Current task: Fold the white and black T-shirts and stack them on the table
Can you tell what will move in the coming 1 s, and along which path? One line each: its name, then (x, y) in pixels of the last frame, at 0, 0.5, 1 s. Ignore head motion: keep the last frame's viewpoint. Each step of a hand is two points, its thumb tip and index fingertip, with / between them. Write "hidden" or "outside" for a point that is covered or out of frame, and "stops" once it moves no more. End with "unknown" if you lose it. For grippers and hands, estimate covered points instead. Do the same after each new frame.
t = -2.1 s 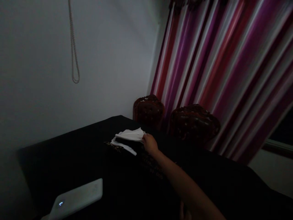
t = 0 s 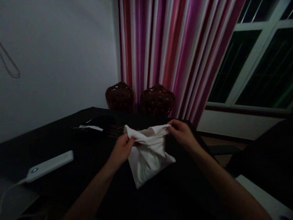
white T-shirt with small brown emblem: (149, 153) (169, 107) (163, 123)
left hand: (136, 138)/(138, 138) (54, 29)/(60, 26) (143, 92)/(139, 89)

